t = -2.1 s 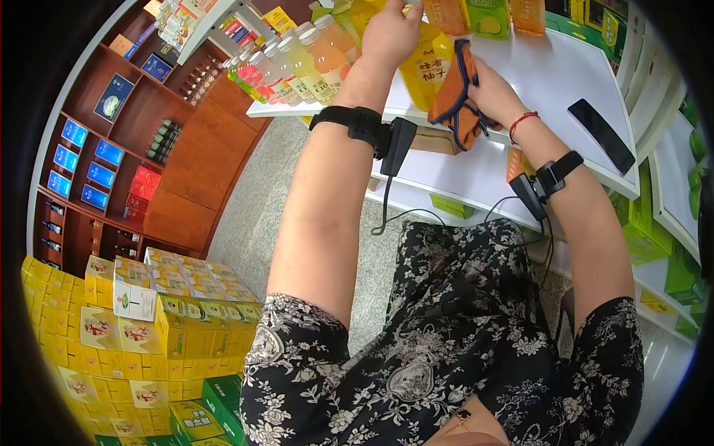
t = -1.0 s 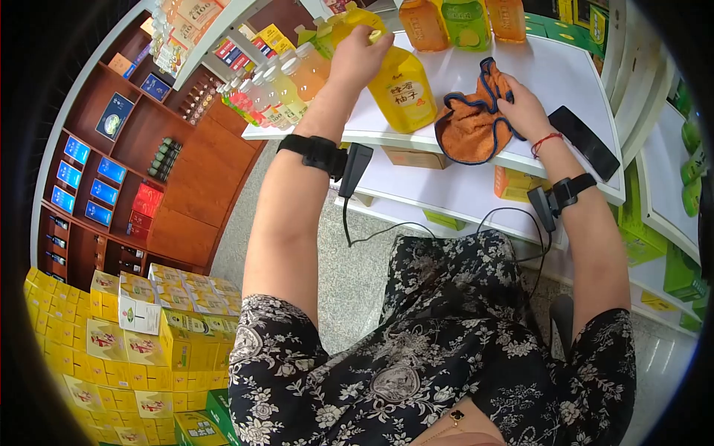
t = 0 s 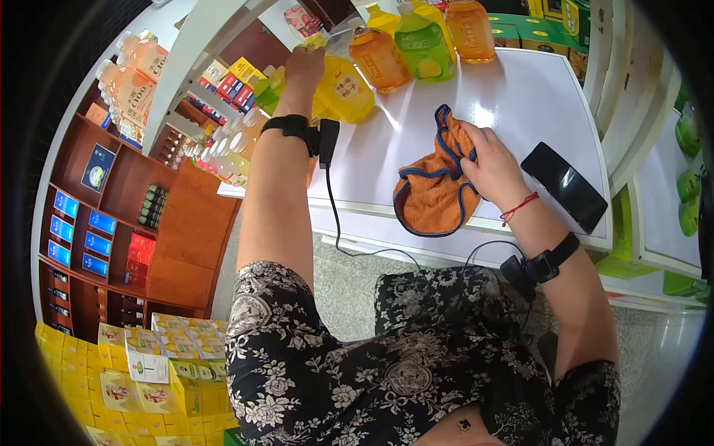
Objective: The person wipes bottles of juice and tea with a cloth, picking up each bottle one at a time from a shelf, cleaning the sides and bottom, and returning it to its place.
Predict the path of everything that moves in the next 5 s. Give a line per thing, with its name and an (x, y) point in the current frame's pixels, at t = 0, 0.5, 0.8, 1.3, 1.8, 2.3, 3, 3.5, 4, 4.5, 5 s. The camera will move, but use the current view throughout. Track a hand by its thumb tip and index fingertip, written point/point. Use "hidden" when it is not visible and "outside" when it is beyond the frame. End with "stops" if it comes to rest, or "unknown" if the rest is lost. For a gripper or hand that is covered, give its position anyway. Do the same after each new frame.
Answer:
orange cloth with navy trim: (436, 184) (437, 186) (437, 184) (437, 185) (439, 184) (438, 179) (449, 172) (377, 146) (415, 160) (388, 144) (404, 147)
yellow honey pomelo bottle: (339, 87) (343, 88) (344, 88) (294, 87) (294, 87) (294, 87) (294, 87) (294, 87) (294, 87) hidden hidden
green tea bottle: (423, 46) (423, 46) (423, 46) (423, 46) (421, 52) (385, 109) (360, 141) (363, 151) (366, 139) (356, 152) (364, 152)
left hand: (323, 48)/(307, 54) (324, 49)/(307, 53) (326, 49)/(308, 51) (408, 20)/(390, 4) (407, 24)/(387, 16) (364, 51)/(346, 46) (344, 90)/(326, 81) (334, 83)/(330, 73) (339, 85)/(339, 75) (338, 88)/(327, 85) (354, 92)/(327, 91)
right hand: (467, 159)/(465, 127) (467, 159)/(465, 127) (466, 159)/(464, 127) (465, 162)/(463, 128) (466, 161)/(465, 128) (468, 153)/(466, 121) (475, 145)/(471, 113) (354, 106)/(353, 65) (419, 135)/(420, 107) (386, 115)/(390, 77) (399, 115)/(402, 75)

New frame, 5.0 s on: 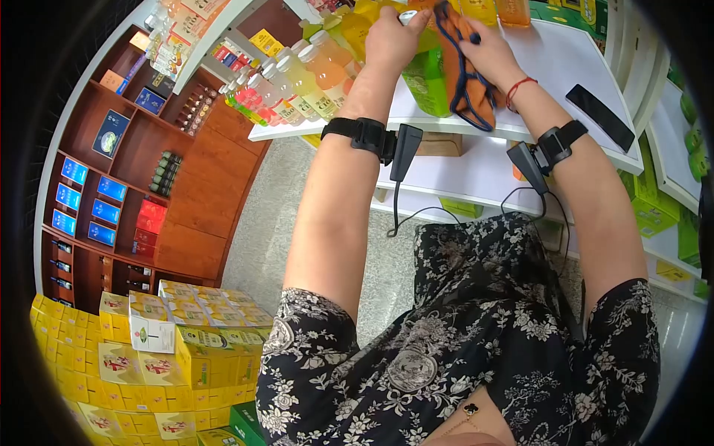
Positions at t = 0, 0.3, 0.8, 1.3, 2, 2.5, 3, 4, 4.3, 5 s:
orange cloth with navy trim: (464, 71) (446, 72) (467, 95) (448, 63) (455, 57) (474, 103) (447, 67) (457, 100) (452, 87) (464, 111)
left hand: (428, 17)/(396, 20) (414, 13)/(410, 9) (423, 15)/(402, 16) (416, 15)/(394, 21) (424, 19)/(393, 18) (424, 21)/(393, 18) (423, 23)/(388, 22) (410, 22)/(379, 20) (410, 21)/(380, 21) (401, 22)/(387, 18)
right hand: (462, 43)/(463, 14) (440, 58)/(453, 15) (472, 93)/(469, 55) (450, 40)/(441, 12) (455, 30)/(445, 2) (472, 85)/(465, 62) (450, 46)/(441, 15) (453, 79)/(443, 54) (447, 62)/(441, 39) (459, 88)/(450, 67)

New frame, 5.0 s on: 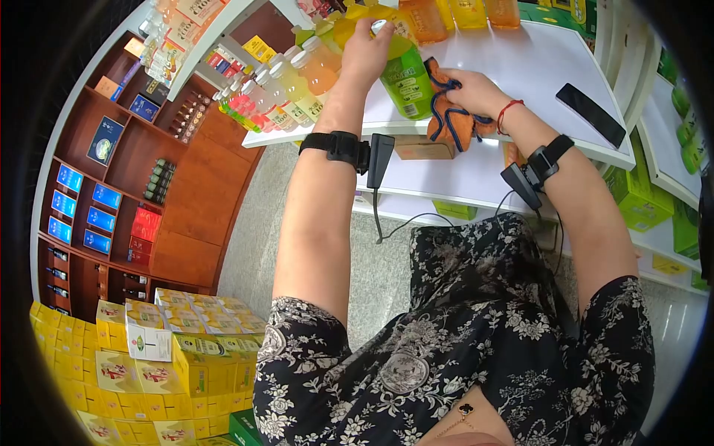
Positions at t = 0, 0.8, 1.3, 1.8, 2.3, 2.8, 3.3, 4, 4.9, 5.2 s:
orange cloth with navy trim: (454, 114) (483, 97) (487, 100) (484, 105) (495, 127) hidden hidden (485, 106) stops
green tea bottle: (405, 76) (407, 74) (444, 34) (541, 15) (592, 42) (590, 43) (579, 29) (580, 36) stops
left hand: (390, 26)/(376, 23) (399, 30)/(363, 24) outside outside (592, 10)/outside (582, 15)/(582, 13) (575, 4)/(569, 2) outside outside outside
right hand: (448, 91)/(439, 70) (485, 80)/(474, 57) (500, 93)/(492, 64) (497, 96)/(496, 70) (495, 95)/(490, 77) (479, 96)/(480, 81) (479, 98)/(473, 79) (498, 99)/(495, 70) stops

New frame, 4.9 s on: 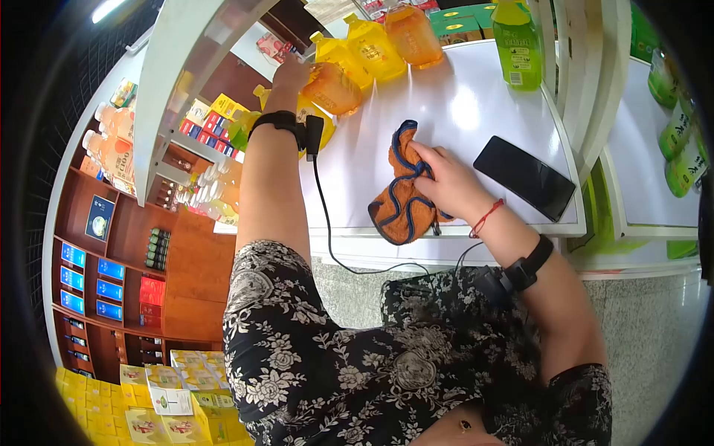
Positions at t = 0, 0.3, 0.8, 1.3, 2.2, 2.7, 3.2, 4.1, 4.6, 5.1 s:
orange cloth with navy trim: (407, 192) (406, 190) (412, 186) (421, 180) (380, 155) (392, 178) (349, 166) (368, 171) (354, 166) (389, 187)
amber tea bottle: (329, 88) (340, 97) (338, 154) (320, 185) (312, 192) (321, 186) (313, 191) (319, 191) (311, 190) (321, 194)
left hand: (309, 61)/(294, 57) (316, 66)/(300, 61) (312, 104)/(297, 95) (306, 117)/(296, 111) (297, 117)/(299, 106) (296, 115)/(302, 102) (311, 115)/(300, 109) (307, 117)/(303, 103) (301, 120)/(303, 112) (306, 122)/(288, 123)
right hand: (419, 180)/(414, 146) (419, 176)/(413, 142) (421, 167)/(416, 137) (429, 160)/(423, 129) (370, 128)/(368, 101) (389, 154)/(386, 126) (345, 139)/(337, 101) (371, 159)/(365, 119) (349, 142)/(348, 101) (386, 168)/(382, 139)

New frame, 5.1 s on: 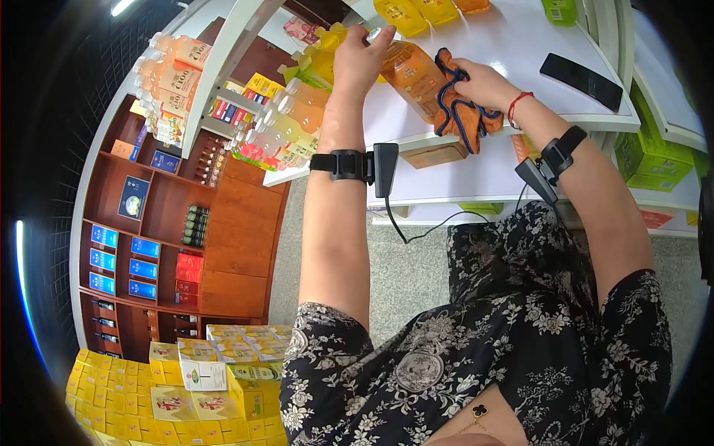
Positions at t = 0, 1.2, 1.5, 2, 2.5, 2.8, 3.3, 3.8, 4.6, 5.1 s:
orange cloth with navy trim: (461, 105) (427, 74) (459, 108) (415, 79) (458, 98) (444, 86) (492, 106) (509, 108) stops
amber tea bottle: (414, 80) (399, 85) (410, 86) (392, 89) (411, 86) (407, 84) (416, 82) (452, 10) outside outside
left hand: (390, 30)/(366, 39) (388, 32)/(371, 40) (390, 35)/(363, 45) (376, 35)/(369, 40) (388, 34)/(367, 42) (387, 30)/(360, 44) (384, 31)/(363, 38) outside outside outside
right hand: (458, 85)/(450, 63) (418, 49)/(409, 16) (452, 89)/(446, 65) (409, 58)/(398, 23) (452, 78)/(450, 53) (442, 71)/(425, 39) (496, 86)/(484, 61) (511, 89)/(500, 64) (512, 98)/(500, 66) (515, 98)/(504, 67)

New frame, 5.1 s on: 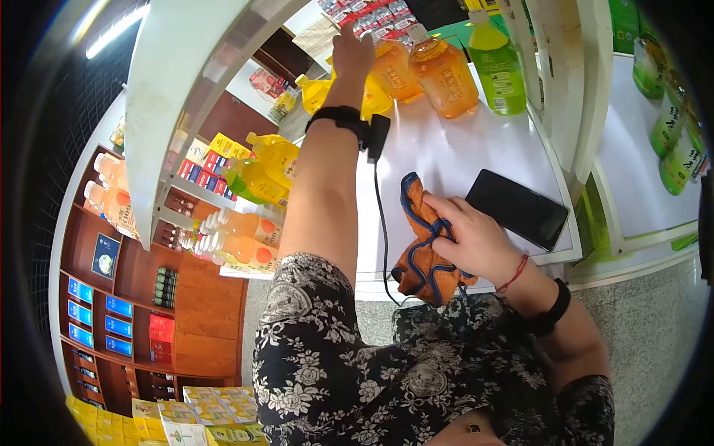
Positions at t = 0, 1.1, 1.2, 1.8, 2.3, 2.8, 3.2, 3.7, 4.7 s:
orange cloth with navy trim: (430, 248) (435, 245) (436, 240) (446, 219) (341, 214) (344, 202) (369, 214) (325, 208) (357, 223)
amber tea bottle: (396, 71) (366, 136) (352, 159) (324, 217) (314, 222) (317, 219) (320, 216) (321, 217) (321, 210)
left hand: (367, 29)/(353, 21) (330, 88)/(317, 88) (318, 113)/(305, 109) (289, 182)/(276, 174) (283, 177)/(277, 170) (281, 177)/(281, 165) (279, 176)/(282, 165) (293, 165)/(284, 160) (285, 170)/(287, 163)
right hand: (439, 241)/(431, 199) (442, 224)/(437, 189) (443, 219)/(437, 186) (444, 194)/(434, 165) (330, 188)/(315, 155) (327, 176)/(324, 146) (349, 192)/(347, 163) (313, 186)/(308, 146) (346, 207)/(343, 167)

